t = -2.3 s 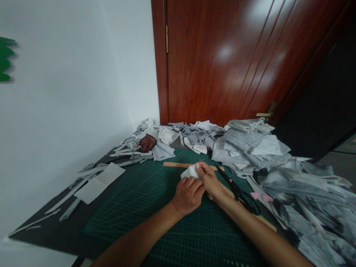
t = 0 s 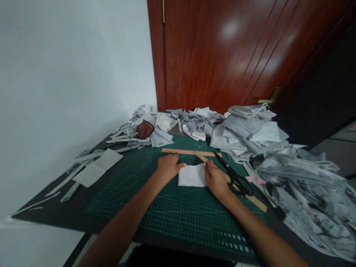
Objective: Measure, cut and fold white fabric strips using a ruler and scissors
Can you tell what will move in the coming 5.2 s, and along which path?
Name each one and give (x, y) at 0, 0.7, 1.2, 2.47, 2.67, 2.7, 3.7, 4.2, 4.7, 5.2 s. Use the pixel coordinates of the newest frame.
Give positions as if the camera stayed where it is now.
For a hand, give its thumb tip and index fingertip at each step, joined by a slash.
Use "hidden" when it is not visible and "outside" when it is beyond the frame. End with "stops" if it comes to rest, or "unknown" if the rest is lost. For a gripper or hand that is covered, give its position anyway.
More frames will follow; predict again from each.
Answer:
folded white fabric piece: (193, 176) (199, 177) (196, 180) (202, 187) (201, 192) (201, 193) (199, 201) stops
left hand: (185, 165)/(180, 161) (200, 182)/(197, 169) (190, 177)/(184, 165) (221, 204)/(212, 180) (213, 187)/(207, 182) (211, 184)/(206, 183) (196, 177)/(199, 177) (196, 178)/(197, 179) (195, 179)/(198, 181) (195, 180)/(195, 180)
right hand: (205, 166)/(204, 168) (207, 166)/(207, 167) (200, 170)/(201, 166) (212, 175)/(210, 176) (210, 177)/(209, 179) (210, 178)/(209, 180) (204, 179)/(201, 181) (205, 180)/(200, 182) (202, 181)/(199, 181) (198, 180)/(197, 182)

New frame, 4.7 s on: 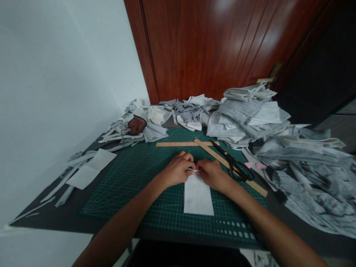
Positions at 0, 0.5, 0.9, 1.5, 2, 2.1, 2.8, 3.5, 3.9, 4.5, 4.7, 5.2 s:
folded white fabric piece: (198, 193) (197, 193) (197, 193) (196, 193) (197, 191) (196, 191) (198, 189) (185, 189) (182, 185) (176, 184) (176, 183) (176, 193)
left hand: (192, 171)/(195, 173) (191, 172)/(191, 172) (190, 173)/(190, 171) (184, 168)/(186, 171) (186, 168)/(187, 171) (188, 171)/(190, 177) (198, 180)/(196, 171) (188, 192)/(197, 176) (195, 191)/(197, 180) (198, 208)/(196, 188) (199, 213)/(198, 187) (193, 222)/(199, 202)
right hand: (200, 172)/(196, 172) (195, 172)/(193, 173) (195, 171)/(190, 173) (195, 171)/(186, 169) (194, 169)/(193, 170) (196, 170)/(194, 170) (198, 167)/(198, 166) (201, 170)/(196, 172) (199, 177)/(197, 178) (199, 165)/(198, 167) (216, 154)/(214, 155) unknown

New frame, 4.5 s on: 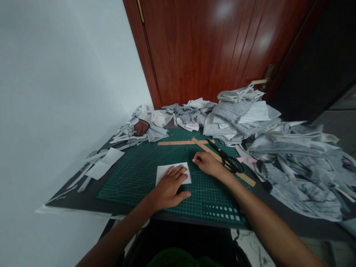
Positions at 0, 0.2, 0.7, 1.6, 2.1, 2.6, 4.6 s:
folded white fabric piece: (173, 175) (172, 174) (172, 182) (172, 182) (171, 182) (171, 187) (171, 192)
black scissors: (225, 157) (225, 157) (223, 155) (220, 152) (221, 154) (218, 152) hidden
left hand: (191, 195)/(190, 179) (191, 200)/(192, 178) (185, 206)/(191, 190) (186, 190)/(189, 196) (186, 188)/(189, 194) (187, 195)/(193, 185) (195, 231)/(193, 195)
right hand: (194, 160)/(193, 162) (209, 150)/(208, 151) unknown

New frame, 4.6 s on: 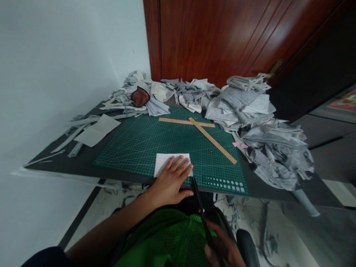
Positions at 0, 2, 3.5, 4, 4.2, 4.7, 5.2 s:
black scissors: hidden (200, 214) (199, 212) (200, 208) stops
left hand: (194, 195)/(193, 168) (192, 196)/(195, 176) (192, 198)/(194, 176) (193, 196)/(193, 172) (192, 195)/(194, 176) stops

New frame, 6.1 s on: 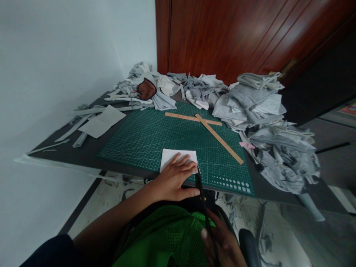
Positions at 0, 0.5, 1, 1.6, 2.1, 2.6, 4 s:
black scissors: (205, 204) (205, 203) (203, 200) (203, 200) (203, 200) (204, 200) (202, 196)
left hand: (200, 195)/(200, 172) (200, 195)/(200, 171) (200, 194)/(200, 171) (200, 195)/(200, 173) (201, 196)/(200, 173) (200, 197)/(200, 164) (199, 193)/(199, 160)
right hand: (203, 225)/(196, 208) (207, 224)/(200, 212) (203, 217)/(198, 204) (202, 217)/(198, 205) (201, 218)/(197, 204) (206, 215)/(200, 207) (201, 210)/(198, 200)

